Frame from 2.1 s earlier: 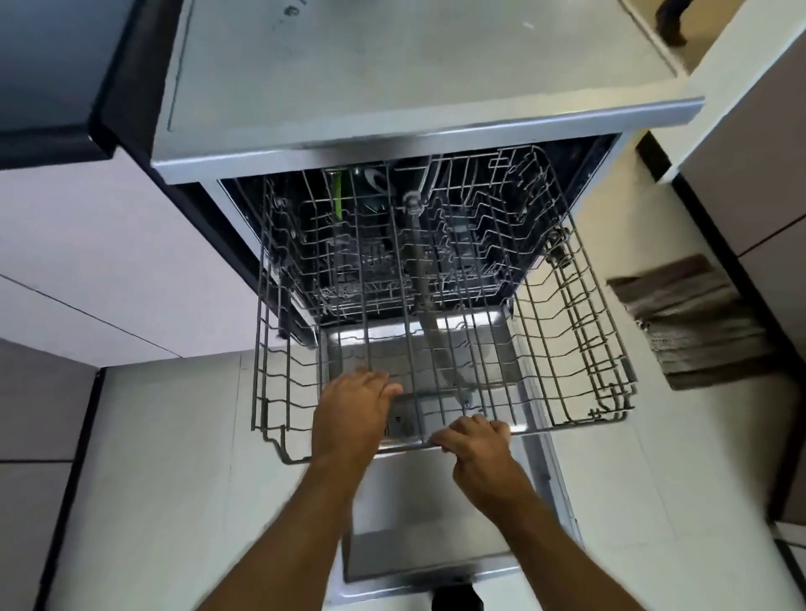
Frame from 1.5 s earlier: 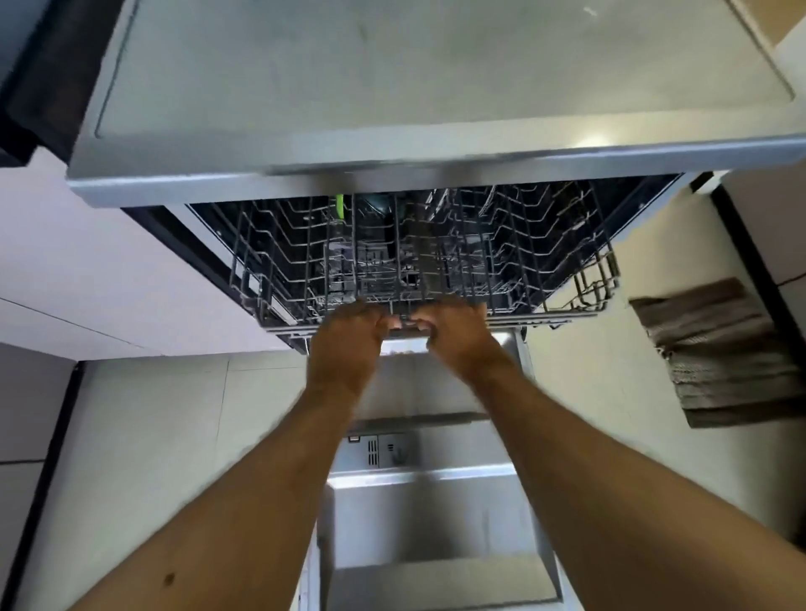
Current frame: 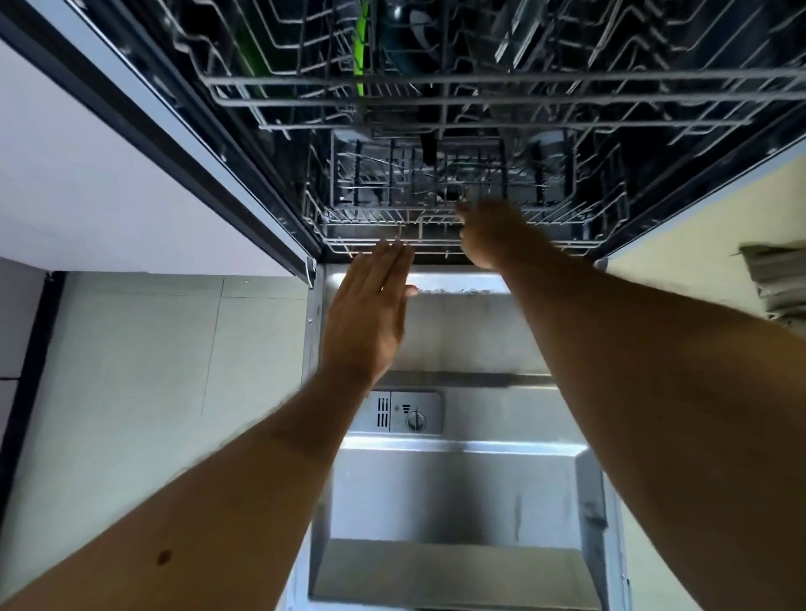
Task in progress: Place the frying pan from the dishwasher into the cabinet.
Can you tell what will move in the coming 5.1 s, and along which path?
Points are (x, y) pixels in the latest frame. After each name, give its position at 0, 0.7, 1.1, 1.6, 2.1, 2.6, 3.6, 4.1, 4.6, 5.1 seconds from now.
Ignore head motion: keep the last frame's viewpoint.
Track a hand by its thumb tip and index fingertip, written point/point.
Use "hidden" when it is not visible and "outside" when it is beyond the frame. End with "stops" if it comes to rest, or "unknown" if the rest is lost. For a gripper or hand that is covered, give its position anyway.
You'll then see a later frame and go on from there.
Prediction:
lower wire dishwasher rack: (453, 189) (464, 301) (465, 404) (466, 459) (464, 455) (456, 444) stops
dark teal frying pan: (409, 38) (409, 38) (409, 38) (409, 38) (409, 38) (409, 38) (431, 328) outside hidden hidden
left hand: (408, 287)/(402, 248) (419, 374)/(414, 334) (410, 495)/(406, 444) (392, 571)/(390, 512) (396, 539)/(391, 491) (395, 413)/(389, 382) (251, 493)/(250, 407) unknown
right hand: (475, 230)/(458, 197) (457, 386)/(463, 394) (460, 518)/(454, 513) (460, 607)/(458, 607) (434, 574)/(441, 560) (426, 414)/(434, 413) (433, 472)/(452, 473) unknown

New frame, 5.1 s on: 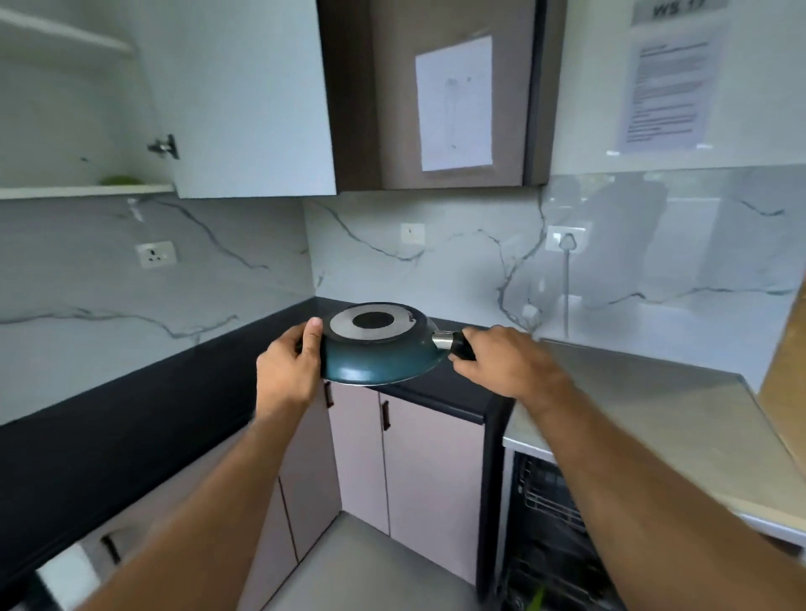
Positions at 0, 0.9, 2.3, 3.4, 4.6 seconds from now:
dark teal frying pan: (375, 343) (90, 217) (20, 167) (2, 172) outside
left hand: (312, 317)/(319, 327) (2, 194)/(24, 225) outside (17, 183)/outside (1, 174)/outside
right hand: (451, 355)/(468, 346) (176, 228)/(203, 232) (61, 182)/(80, 179) (51, 183)/(43, 176) (57, 185)/(45, 178)

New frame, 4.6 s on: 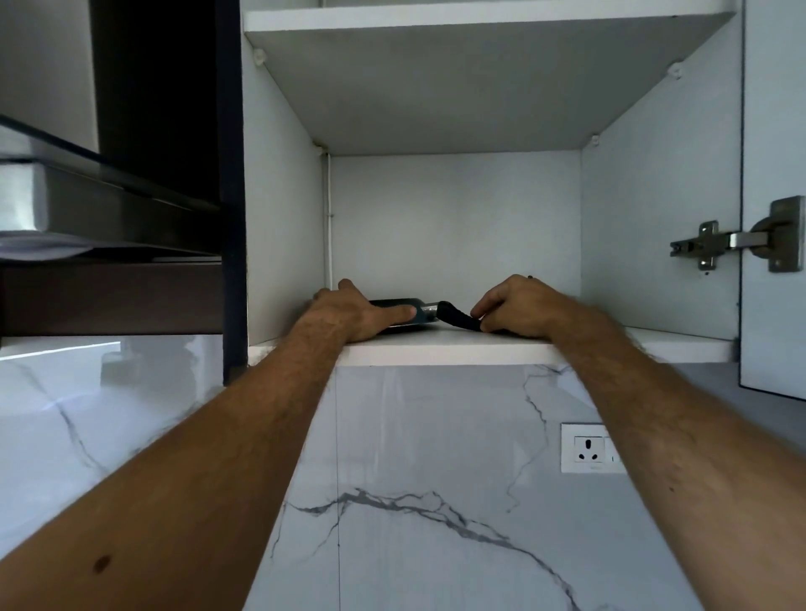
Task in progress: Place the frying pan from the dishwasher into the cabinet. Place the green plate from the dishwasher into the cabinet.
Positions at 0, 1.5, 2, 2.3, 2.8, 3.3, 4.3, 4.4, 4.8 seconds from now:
dark teal frying pan: (397, 312) (306, 324) (306, 324) (306, 324) hidden hidden hidden hidden hidden
left hand: (413, 310)/(345, 287) (407, 327)/(439, 205) outside/(710, 433) unknown
right hand: (481, 327)/(469, 315) (698, 266)/(771, 229) unknown

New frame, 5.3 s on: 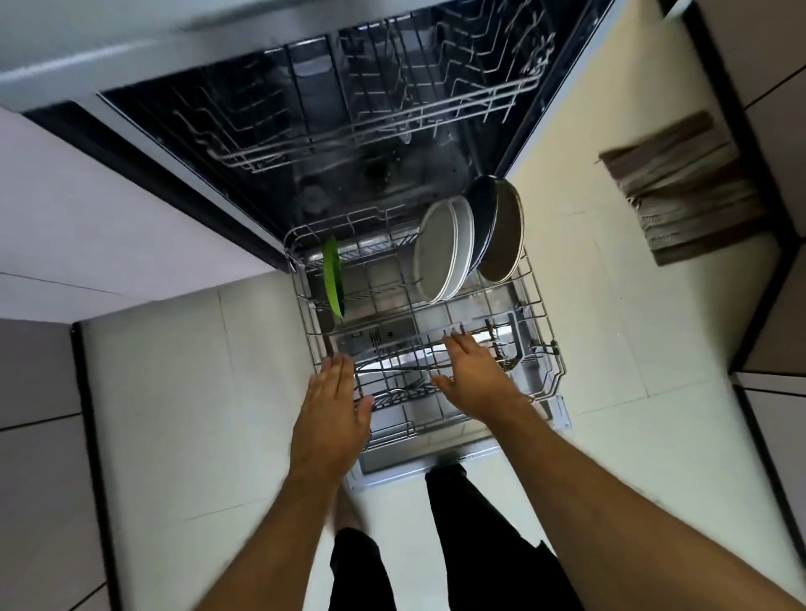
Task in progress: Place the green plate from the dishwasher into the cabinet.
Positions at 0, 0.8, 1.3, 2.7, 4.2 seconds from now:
left hand: (368, 390)/(345, 351) (329, 335)/(310, 307) (290, 356)/(266, 328) unknown
right hand: (432, 372)/(447, 330) (325, 284)/(340, 287) (328, 300)/(337, 297) unknown

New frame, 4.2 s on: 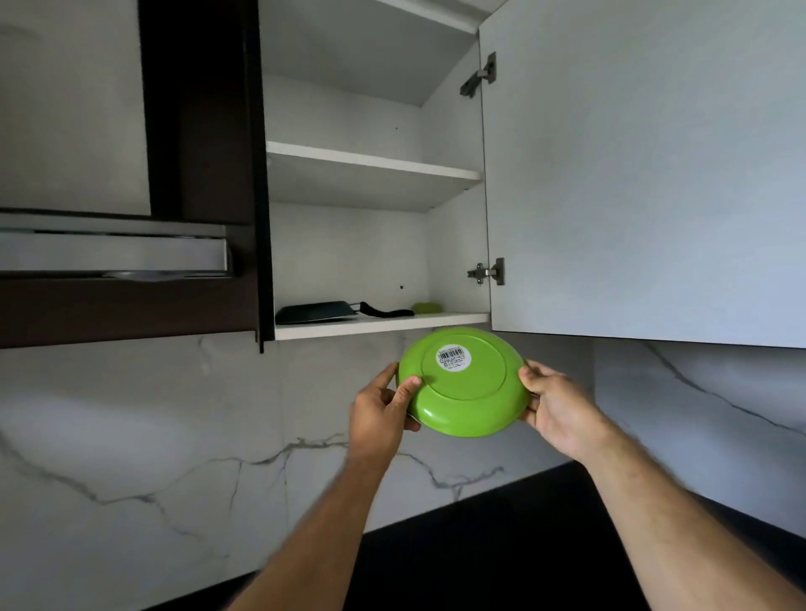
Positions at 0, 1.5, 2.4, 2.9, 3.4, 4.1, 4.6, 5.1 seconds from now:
green plate: (462, 382) (435, 292) (395, 289) (398, 298) (400, 306) (388, 310) (391, 310) (399, 311)
left hand: (415, 376)/(394, 361) (417, 268)/(416, 294) (399, 272)/(373, 288) (409, 283)/(373, 294) (413, 301)/(374, 305) (369, 300)/(365, 305) (373, 295)/(371, 302) (376, 284)/(377, 290)
right hand: (518, 374)/(505, 363) (443, 282)/(460, 288) (414, 278)/(412, 276) (419, 296)/(413, 291) (423, 308)/(414, 309) (419, 312)/(402, 300) (421, 310)/(409, 303) (422, 299)/(429, 306)

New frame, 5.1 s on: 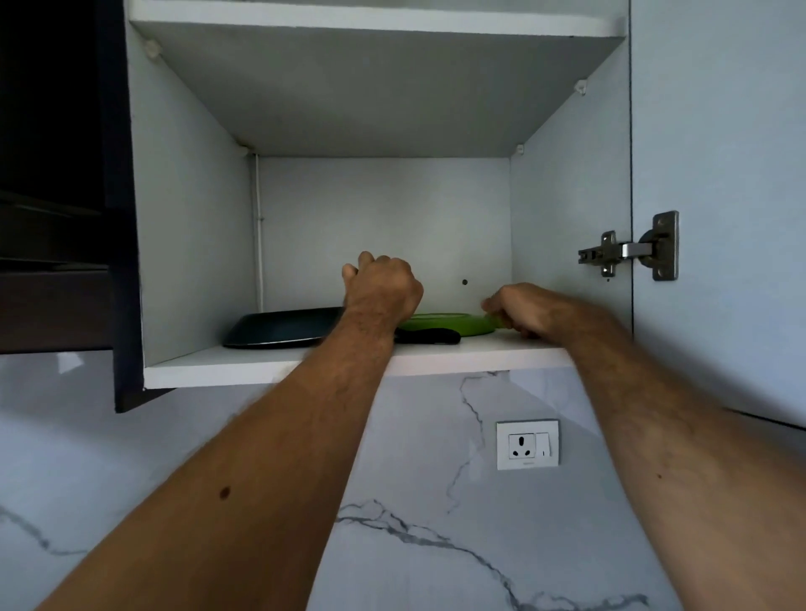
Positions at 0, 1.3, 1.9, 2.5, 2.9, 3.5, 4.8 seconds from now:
hinged cabinet door: (723, 202) (723, 202) (723, 202) outside outside outside hidden
left hand: (397, 278)/(403, 289) (417, 223)/(389, 167) unknown
right hand: (483, 305)/(497, 320) (609, 350)/(644, 301) unknown

